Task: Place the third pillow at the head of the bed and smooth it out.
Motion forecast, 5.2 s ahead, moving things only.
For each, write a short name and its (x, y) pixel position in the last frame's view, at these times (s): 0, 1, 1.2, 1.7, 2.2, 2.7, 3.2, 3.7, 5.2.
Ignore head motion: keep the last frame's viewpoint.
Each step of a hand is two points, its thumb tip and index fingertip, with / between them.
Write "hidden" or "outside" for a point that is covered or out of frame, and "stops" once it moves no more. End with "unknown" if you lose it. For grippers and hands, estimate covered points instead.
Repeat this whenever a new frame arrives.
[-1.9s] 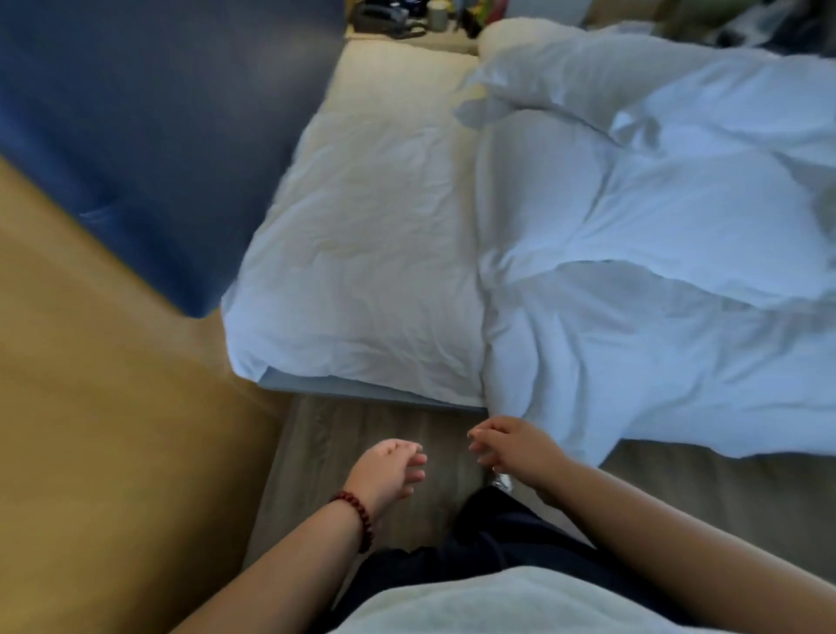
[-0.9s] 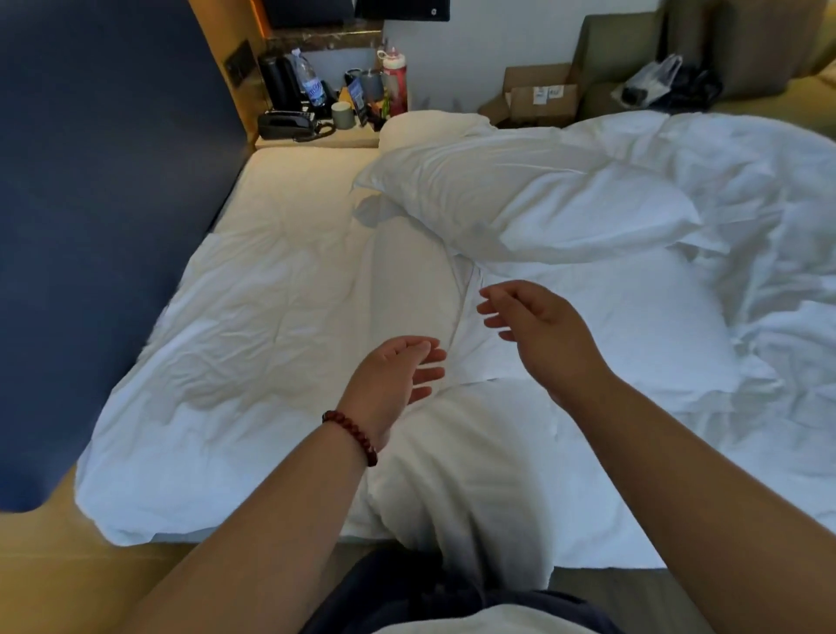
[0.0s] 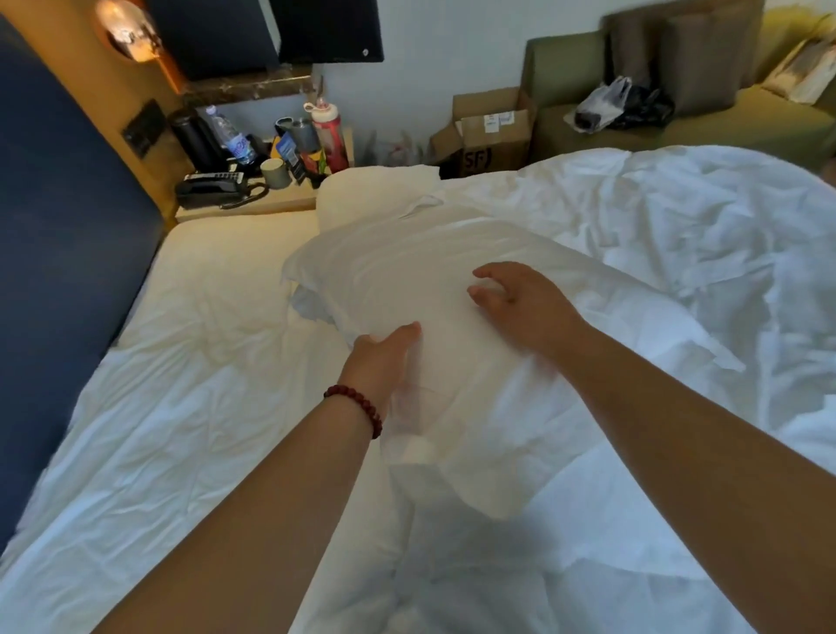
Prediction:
white pillow: (490, 333) (455, 339) (456, 343) (458, 374) (382, 478) (364, 519) (356, 478) (217, 514) (173, 317)
left hand: (422, 315)/(393, 332) (400, 261)/(338, 297) (395, 271)/(335, 311) (374, 331)/(318, 374) (228, 506)/(199, 516) (191, 582)/(183, 577) (170, 525)/(197, 535) outside/(19, 511) outside/(16, 259)
right hand: (472, 286)/(474, 272) (488, 245)/(516, 247) (487, 250)/(523, 252) (497, 281)/(535, 279) (405, 428)/(481, 386) (369, 500)/(458, 423) (360, 401)/(444, 373) (194, 486)/(300, 448) (172, 232)/(230, 214)

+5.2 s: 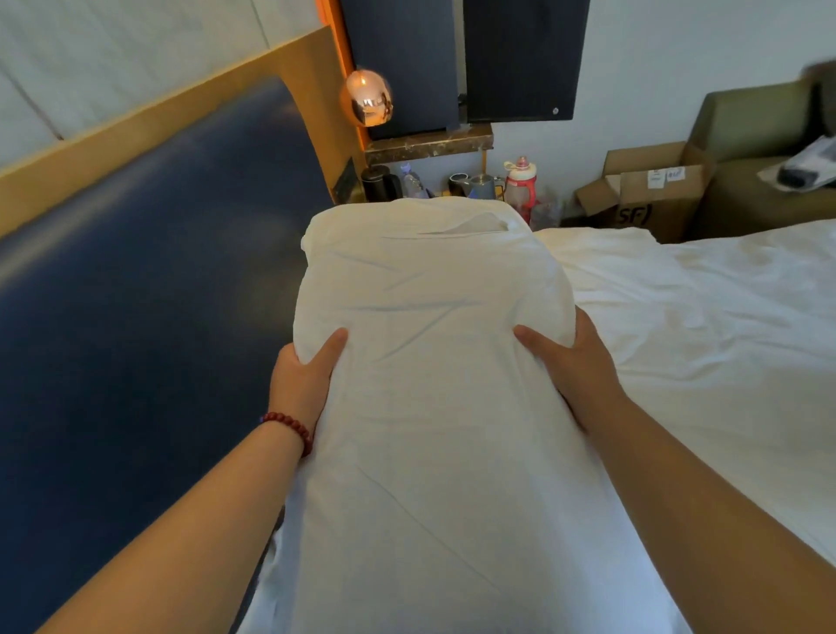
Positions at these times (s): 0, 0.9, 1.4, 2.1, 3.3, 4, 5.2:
white pillow: (444, 405) (426, 351) (433, 361) (437, 366) (447, 352) (557, 270) (580, 316)
left hand: (341, 325)/(330, 337) (409, 328)/(397, 307) (416, 345)/(404, 323) (419, 345)/(407, 326) (394, 313)/(384, 336) (517, 258)/(524, 260) (517, 292)/(507, 315)
right hand: (521, 324)/(560, 300) (457, 329)/(473, 310) (460, 344)/(477, 324) (464, 349)/(478, 330) (474, 332)/(488, 323) (543, 228)/(600, 207) (609, 262)/(625, 264)

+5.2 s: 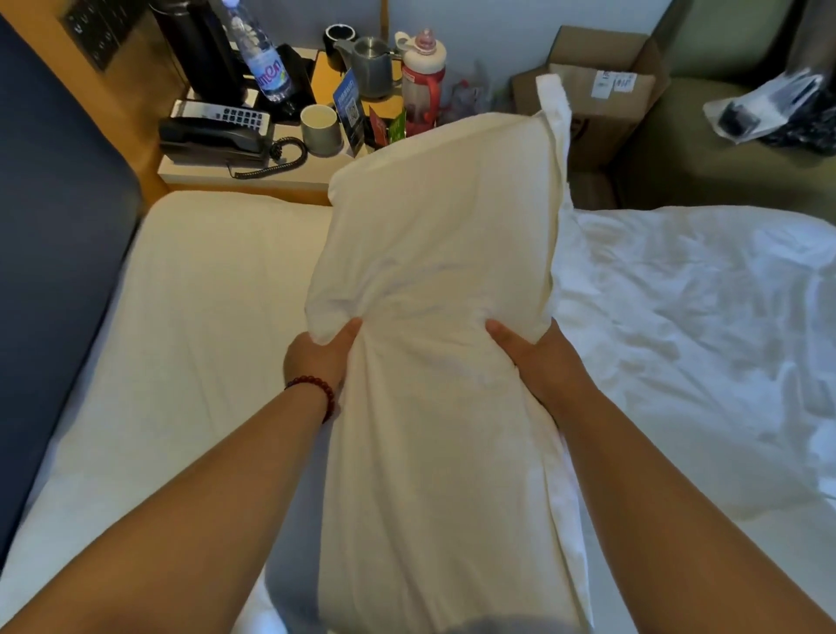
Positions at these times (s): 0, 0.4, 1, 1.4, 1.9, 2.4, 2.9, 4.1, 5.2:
white pillow: (438, 373) (281, 396) (260, 437) (248, 438) (183, 340) outside outside (121, 342) (94, 364)
left hand: (359, 314)/(346, 338) (125, 377)/(116, 400) (94, 414)/(122, 444) (94, 398)/(126, 414) outside outside outside outside outside
right hand: (489, 314)/(516, 299) (349, 314)/(359, 283) (312, 374)/(326, 337) (295, 328)/(340, 325) (277, 153)/(309, 154) (129, 33)/(152, 16) outside/(41, 30) (122, 372)/(148, 311) (160, 286)/(101, 330)

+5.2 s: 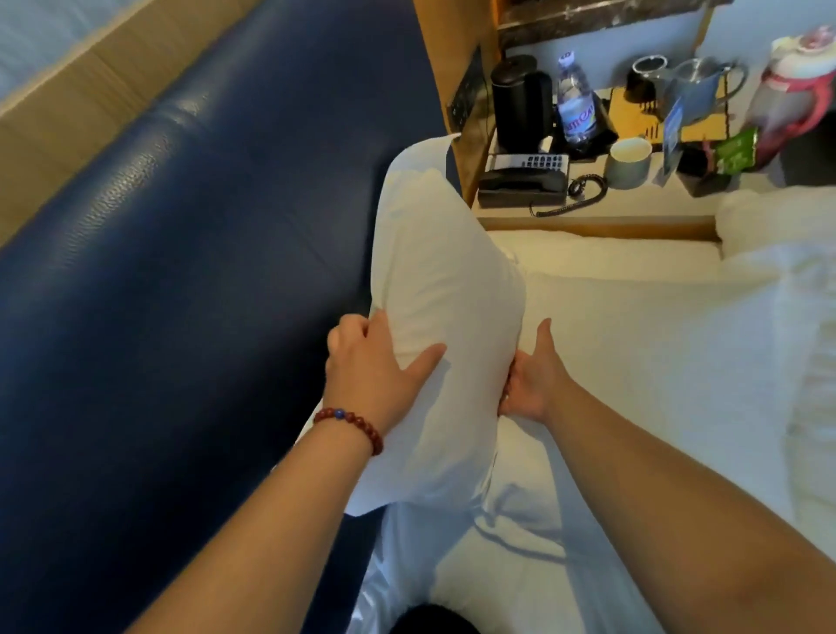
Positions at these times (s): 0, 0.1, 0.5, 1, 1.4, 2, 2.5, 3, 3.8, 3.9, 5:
white pillow: (509, 379) (506, 381) (501, 391) (504, 400) (505, 379) (498, 379) (496, 378) (502, 388) (497, 402) (497, 403) (500, 421)
left hand: (442, 345)/(390, 339) (440, 347)/(386, 309) (443, 363)/(379, 311) (454, 373)/(384, 305) (436, 329)/(407, 292) (451, 342)/(388, 273) (462, 346)/(440, 275) (491, 397)/(480, 329) (507, 511)/(512, 507) (508, 525)/(513, 523) (553, 573)/(557, 572)
right hand: (547, 314)/(478, 348) (551, 316)/(478, 348) (551, 376)/(477, 406) (560, 402)/(484, 432) (548, 363)/(474, 386) (554, 326)/(492, 371) (566, 269)/(511, 305) (593, 341)/(531, 353) (676, 579)/(675, 579) (688, 585)/(710, 584) outside

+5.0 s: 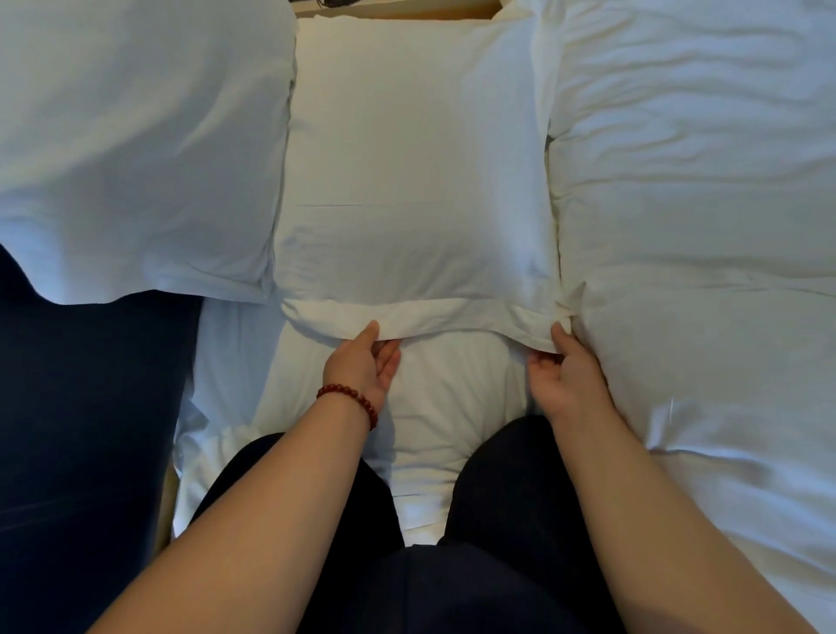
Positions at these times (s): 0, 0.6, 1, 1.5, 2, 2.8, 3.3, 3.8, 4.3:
white pillow: (285, 163) (289, 142) (298, 121) (309, 105) (310, 101) (314, 96) (303, 113) (293, 139) (297, 143)
left hand: (380, 323)/(385, 322) (453, 282)/(466, 283) (503, 138)/(512, 133) (504, 152)/(484, 117) (492, 83)/(467, 44) (459, 81)/(448, 56) (436, 87)/(432, 62) (324, 6)/(292, 5) outside
right hand: (546, 325)/(546, 314) (544, 276)/(557, 272) (591, 233)/(591, 241) (589, 179)/(581, 197) (547, 81)/(548, 78) outside (446, 53)/(447, 55) (447, 65)/(449, 61) (446, 74)/(448, 67)

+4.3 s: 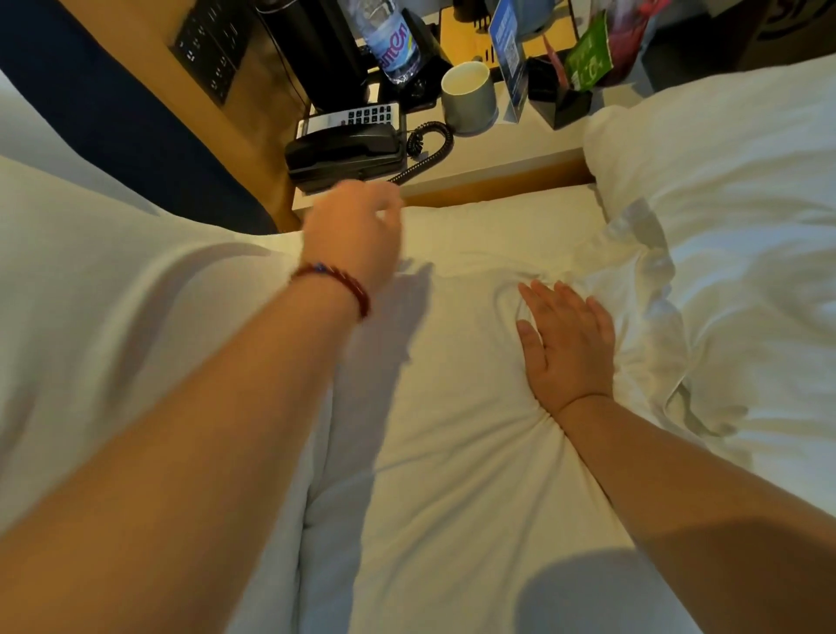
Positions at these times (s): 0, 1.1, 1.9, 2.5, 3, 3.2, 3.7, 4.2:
white pillow: (327, 431) (326, 456) (268, 576) outside outside outside outside hidden
left hand: (395, 188)/(402, 197) (350, 374)/(335, 370) outside unknown
right hand: (525, 317)/(526, 289) (486, 439)/(520, 370) (422, 631)/(437, 516) outside outside outside outside outside

